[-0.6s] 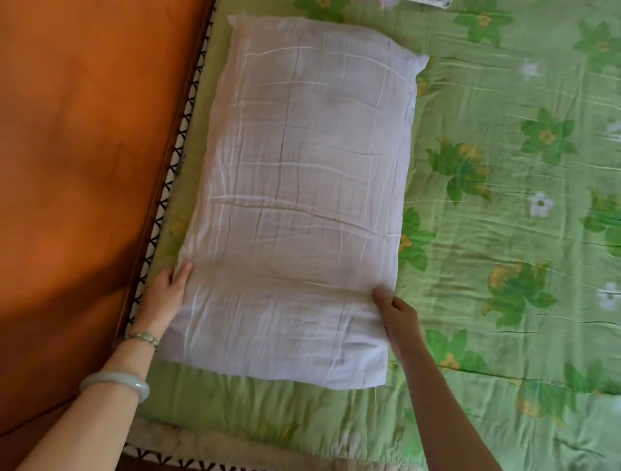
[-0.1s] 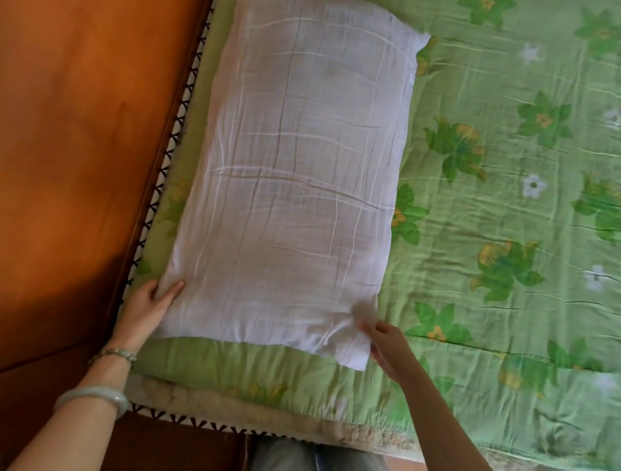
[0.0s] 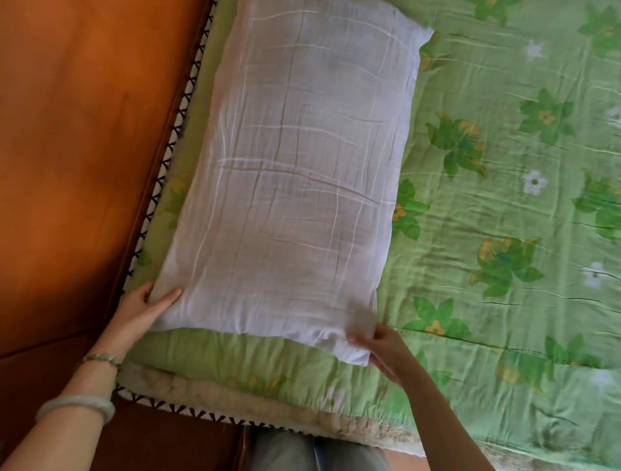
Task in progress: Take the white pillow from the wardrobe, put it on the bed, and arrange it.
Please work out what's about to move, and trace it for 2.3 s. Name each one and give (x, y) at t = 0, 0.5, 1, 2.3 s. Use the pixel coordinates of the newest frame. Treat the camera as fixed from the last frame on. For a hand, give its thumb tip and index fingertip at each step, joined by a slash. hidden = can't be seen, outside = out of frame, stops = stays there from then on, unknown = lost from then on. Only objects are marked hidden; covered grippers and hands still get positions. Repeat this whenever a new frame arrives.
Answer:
white pillow: (299, 163) (298, 167) (300, 183) (303, 180)
left hand: (181, 291)/(177, 287) (168, 316)/(169, 319) (228, 341)/(227, 342) (264, 276)/(252, 247)
right hand: (348, 343)/(347, 334) (349, 363)/(348, 357) (293, 357)/(294, 358) (291, 275)/(296, 244)

